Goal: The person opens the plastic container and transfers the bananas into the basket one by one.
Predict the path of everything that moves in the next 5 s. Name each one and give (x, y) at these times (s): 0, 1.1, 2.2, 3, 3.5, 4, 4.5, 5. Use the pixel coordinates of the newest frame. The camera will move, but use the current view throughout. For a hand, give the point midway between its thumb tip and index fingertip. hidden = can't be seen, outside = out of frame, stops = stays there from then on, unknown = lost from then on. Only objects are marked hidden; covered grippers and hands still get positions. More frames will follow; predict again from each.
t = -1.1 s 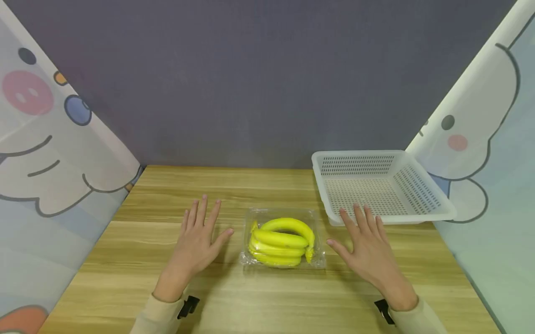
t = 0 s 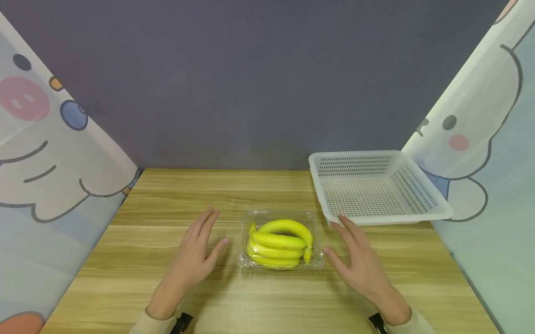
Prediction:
left hand: (217, 229) (231, 243) (239, 250) (243, 253) stops
right hand: (330, 241) (320, 251) (302, 255) (299, 254) stops

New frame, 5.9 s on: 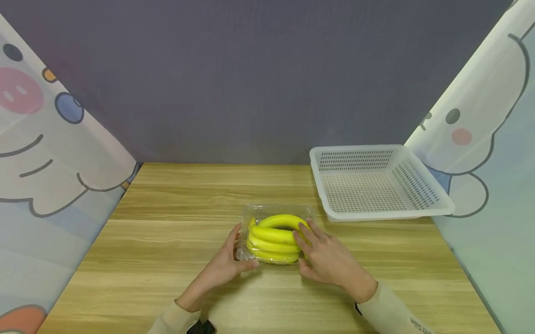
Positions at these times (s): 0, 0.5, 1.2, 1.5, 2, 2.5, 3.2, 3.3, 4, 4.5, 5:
right hand: (299, 250) (299, 250) (299, 249) (300, 250) (305, 249) (305, 249) (300, 250) (298, 250) (298, 248) (300, 237) (301, 228)

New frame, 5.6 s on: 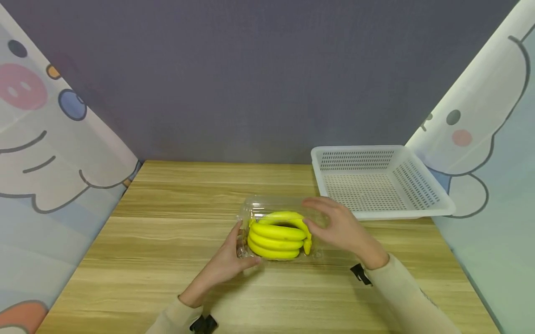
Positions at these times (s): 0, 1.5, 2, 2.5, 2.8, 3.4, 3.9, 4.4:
clear plastic clamshell container: (281, 229) (283, 222) (283, 220) stops
right hand: (304, 217) (306, 189) (309, 180) (311, 175) (315, 174) (326, 171) (328, 174) (324, 181)

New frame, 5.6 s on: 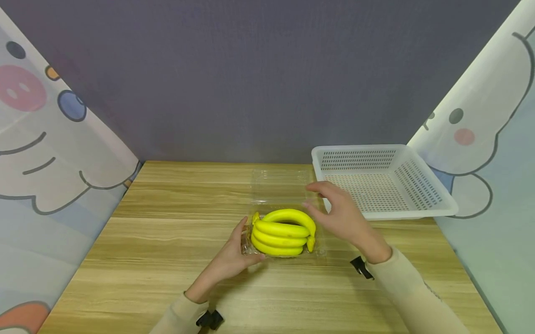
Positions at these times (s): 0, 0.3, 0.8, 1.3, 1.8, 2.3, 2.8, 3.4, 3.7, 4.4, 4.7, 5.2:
right hand: (305, 200) (301, 205) (293, 211) (287, 221) (284, 227) (281, 233) (278, 239) (277, 241) (277, 242) (273, 240) stops

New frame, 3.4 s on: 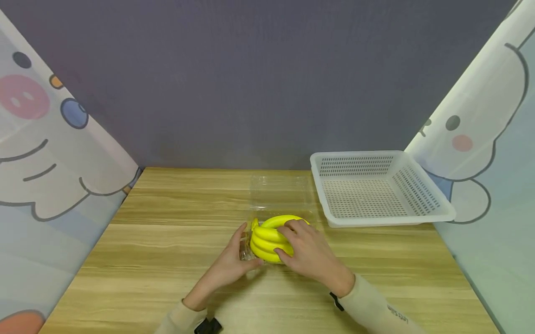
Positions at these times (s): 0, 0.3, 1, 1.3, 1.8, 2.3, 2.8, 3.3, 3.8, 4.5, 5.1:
bunch of three yellow bananas: (278, 245) (278, 245) (278, 245) (277, 244) (277, 244) (277, 244) (278, 242) (278, 241) (278, 239) (278, 234) (279, 230)
right hand: (276, 246) (276, 247) (273, 245) (273, 245) (270, 245) (270, 246) (270, 245) (271, 241) (272, 238) (274, 233) (276, 229)

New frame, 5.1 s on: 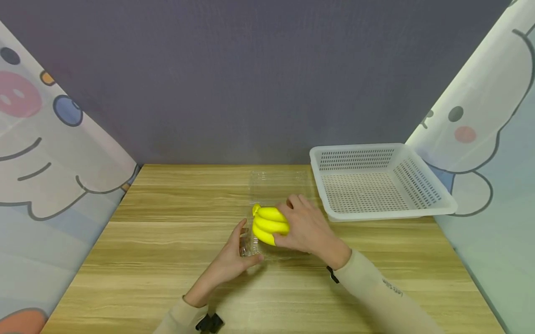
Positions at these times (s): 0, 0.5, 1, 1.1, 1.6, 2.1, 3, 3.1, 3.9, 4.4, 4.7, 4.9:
bunch of three yellow bananas: (279, 226) (281, 224) (283, 220) (283, 219) (287, 214) (295, 205) (316, 188) (318, 187) (333, 175) (344, 170) (350, 168) (353, 168)
right hand: (276, 226) (279, 223) (282, 219) (282, 218) (284, 212) (295, 203) (317, 185) (319, 184) (336, 173) (350, 165) (356, 163) (360, 163)

